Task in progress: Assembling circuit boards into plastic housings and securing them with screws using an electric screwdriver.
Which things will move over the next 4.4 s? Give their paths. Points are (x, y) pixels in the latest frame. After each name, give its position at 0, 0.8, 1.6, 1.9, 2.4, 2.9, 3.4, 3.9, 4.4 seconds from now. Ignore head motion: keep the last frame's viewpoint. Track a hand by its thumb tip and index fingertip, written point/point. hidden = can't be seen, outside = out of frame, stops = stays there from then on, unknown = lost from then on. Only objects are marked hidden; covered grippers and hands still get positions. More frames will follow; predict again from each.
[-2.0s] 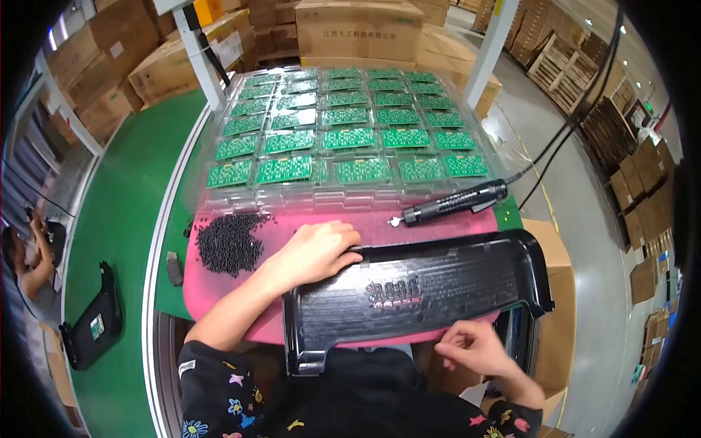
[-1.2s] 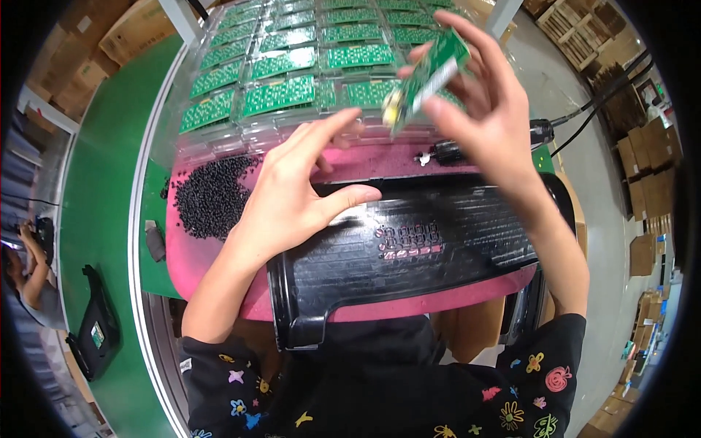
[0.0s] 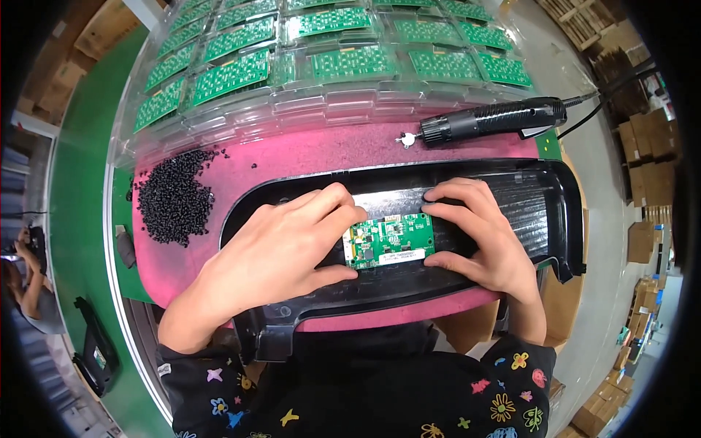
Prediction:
black electric screwdriver: (493, 120) (493, 120) (518, 156) (519, 214) (537, 254) (527, 273) (551, 222) (551, 195) (545, 191)
few small black screws: hidden hidden (290, 181) (337, 225) (341, 221) (317, 236) (371, 216) hidden hidden
left hand: (342, 272)/(360, 217) (216, 183)/(205, 163) (279, 196)/(282, 174) (326, 232)/(338, 221) (337, 245)/(339, 234) (344, 254)/(344, 228) (323, 217)/(316, 210) (336, 257)/(329, 242) (323, 253)/(331, 244)
right hand: (433, 261)/(432, 209) (558, 145)/(561, 112) (625, 99)/(555, 22) (650, 203)/(608, 112) (653, 324)/(650, 237) (611, 385)/(626, 265) (634, 258)/(585, 157) (580, 187)/(531, 133) (538, 182)/(503, 122)

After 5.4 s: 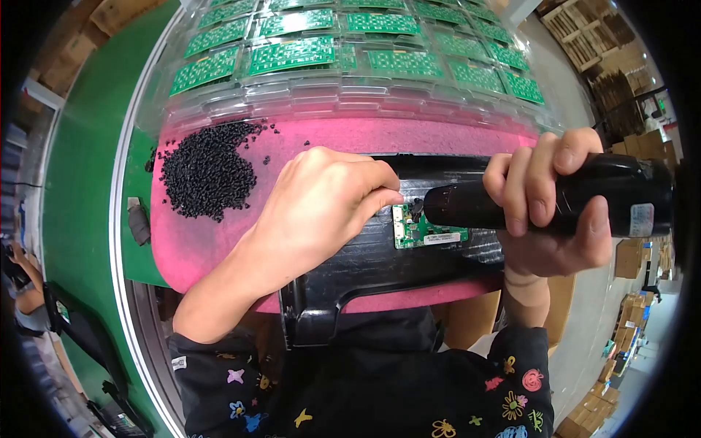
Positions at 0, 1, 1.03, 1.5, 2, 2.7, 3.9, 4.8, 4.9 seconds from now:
black electric screwdriver: (548, 199) (531, 164) (534, 164) (560, 215) (564, 257) (575, 280) (541, 254) (537, 242) (536, 250)
few small black screws: (415, 207) hidden hidden hidden (429, 231) (454, 239) hidden hidden hidden
left hand: (389, 199)/(387, 187) (388, 215)/(394, 191) (390, 216)/(396, 192) (415, 236)/(422, 203) (410, 213)/(414, 207) (425, 248)/(420, 224) (405, 195)/(388, 187) (394, 219)/(385, 206) (394, 228)/(387, 213)
right hand: (612, 212)/(568, 151) (545, 168)/(495, 129) (548, 169)/(496, 129) (650, 224)/(620, 174) (635, 311)/(629, 242) (644, 343)/(653, 288) (571, 304)/(542, 217) (554, 307)/(522, 213) (580, 312)/(555, 228)

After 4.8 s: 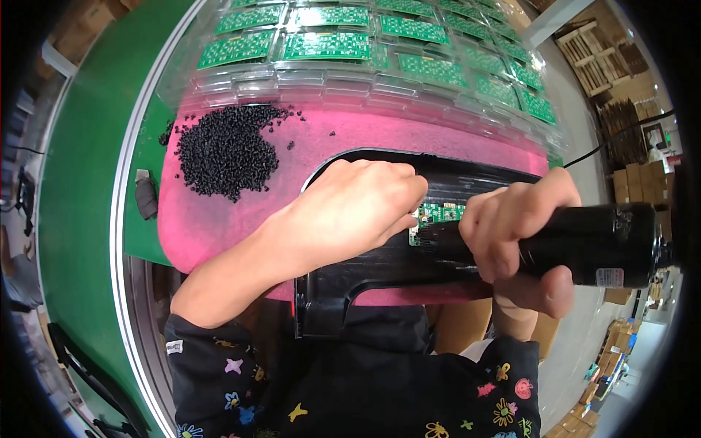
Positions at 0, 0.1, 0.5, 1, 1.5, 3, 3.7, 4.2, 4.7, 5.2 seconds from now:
black plastic housing: (438, 228) (438, 228) (438, 228) (438, 228) (438, 228) hidden (55, 238) (80, 336) stops
green circuit board: (440, 217) (440, 217) (440, 217) (440, 217) (440, 217) hidden (64, 242) (77, 329) stops
black electric screwdriver: (542, 244) (541, 251) (560, 272) (577, 249) (568, 241) (522, 148) stops
black plastic housing: hidden hidden hidden hidden hidden hidden hidden hidden (560, 289) (473, 231)
left hand: (409, 214)/(402, 202) (408, 224)/(403, 208) (422, 255)/(426, 234) (422, 226)/(397, 158) (413, 175)/(419, 154) (26, 249)/(27, 243) (75, 243)/(62, 241) (225, 169)/(230, 153) (430, 184)/(441, 179) (427, 184)/(431, 177)
right hand: (568, 286)/(537, 209) (586, 295)/(563, 225) (629, 313)/(626, 261) (619, 266)/(601, 215) (603, 253)/(582, 209) (461, 290)/(471, 291) (424, 252)/(440, 240) (474, 284)/(483, 284) (561, 310)/(562, 308) (521, 291)/(517, 288)

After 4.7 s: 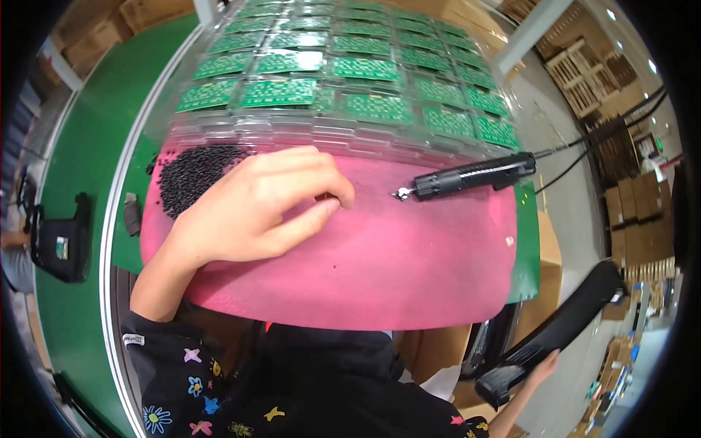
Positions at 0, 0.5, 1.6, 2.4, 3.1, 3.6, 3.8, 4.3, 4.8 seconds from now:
black electric screwdriver: (473, 176) (473, 176) (473, 176) (473, 176) (473, 176) (475, 169) (475, 144) (497, 205) (457, 241)
black plastic housing: (553, 332) (430, 265) (388, 256) stops
green circuit board: (495, 131) (495, 131) (410, 113) (394, 247) (386, 247) (378, 248) stops
few small black screws: hidden hidden hidden hidden hidden hidden hidden (371, 215) (358, 234)
left hand: (325, 201)/(336, 197) (338, 205)/(344, 199) (307, 205)/(335, 152) (352, 263)/(372, 222) (350, 264)/(362, 210) (276, 168)/(273, 163) (280, 158)/(273, 153) (342, 218)/(341, 202) (343, 242)/(341, 228)
right hand: (551, 353)/(552, 351) (476, 327)/(474, 324) (410, 131)/(431, 57) (422, 275)/(433, 232) (422, 277)/(436, 223) (512, 162)/(525, 143) (508, 120)/(518, 109) (608, 185)/(561, 144) (575, 300)/(546, 238)

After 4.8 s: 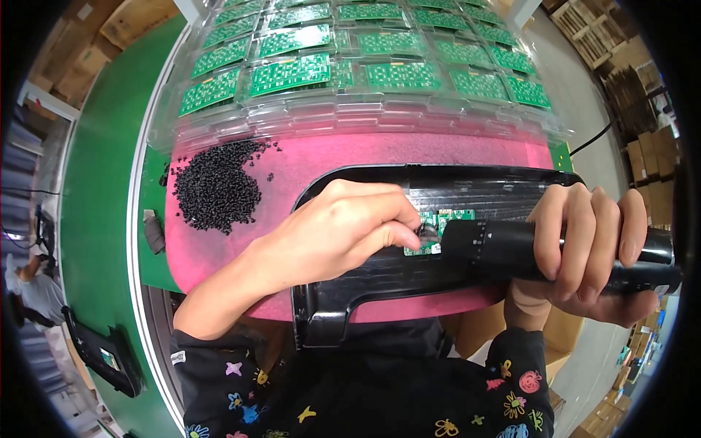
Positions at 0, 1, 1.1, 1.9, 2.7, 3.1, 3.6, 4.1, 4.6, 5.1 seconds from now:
black electric screwdriver: (556, 252) (594, 224) (593, 220) (571, 184) (532, 274) (529, 248) (528, 206) (521, 192) (529, 252) (541, 278)
few small black screws: (427, 231) hidden hidden hidden (413, 232) hidden hidden hidden (419, 230) hidden
left hand: (412, 241)/(407, 227) (401, 220)/(400, 212) (402, 226)/(400, 216) (402, 250)/(393, 240) (406, 234)/(408, 220) (403, 216)/(401, 203) (404, 212)/(386, 198) (395, 223)/(385, 209) (410, 240)/(401, 221) (408, 241)/(413, 228)
right hand: (642, 306)/(626, 247) (649, 285)/(612, 200) (650, 264)/(606, 190) (612, 185)/(562, 153) (619, 387)/(629, 256) (633, 340)/(610, 213) (604, 227)/(516, 155) (587, 208)/(499, 150) (642, 318)/(625, 230) (628, 357)/(613, 244)

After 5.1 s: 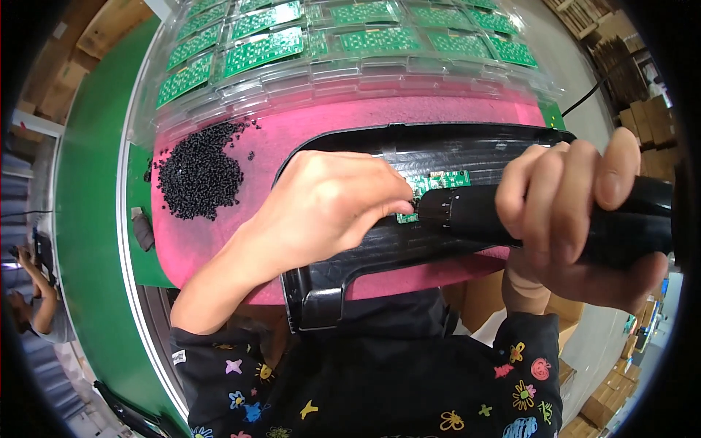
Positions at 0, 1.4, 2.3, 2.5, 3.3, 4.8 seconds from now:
black electric screwdriver: (545, 217) (532, 224) (576, 179) (574, 176) (529, 105) (529, 105)
black plastic housing: (429, 201) (429, 201) (429, 201) (429, 201) (432, 224) (81, 277)
green circuit board: (432, 191) (432, 191) (432, 191) (432, 191) (437, 224) (86, 282)
left hand: (397, 206)/(401, 192) (398, 208)/(396, 191) (321, 134)/(328, 111) (342, 141)/(352, 110) (355, 185)/(342, 173) (76, 307)/(76, 304)
right hand: (652, 305)/(617, 179) (634, 327)/(624, 211) (631, 200)/(570, 142) (622, 188)/(563, 131) (590, 133)/(572, 114) (495, 211)/(478, 209)

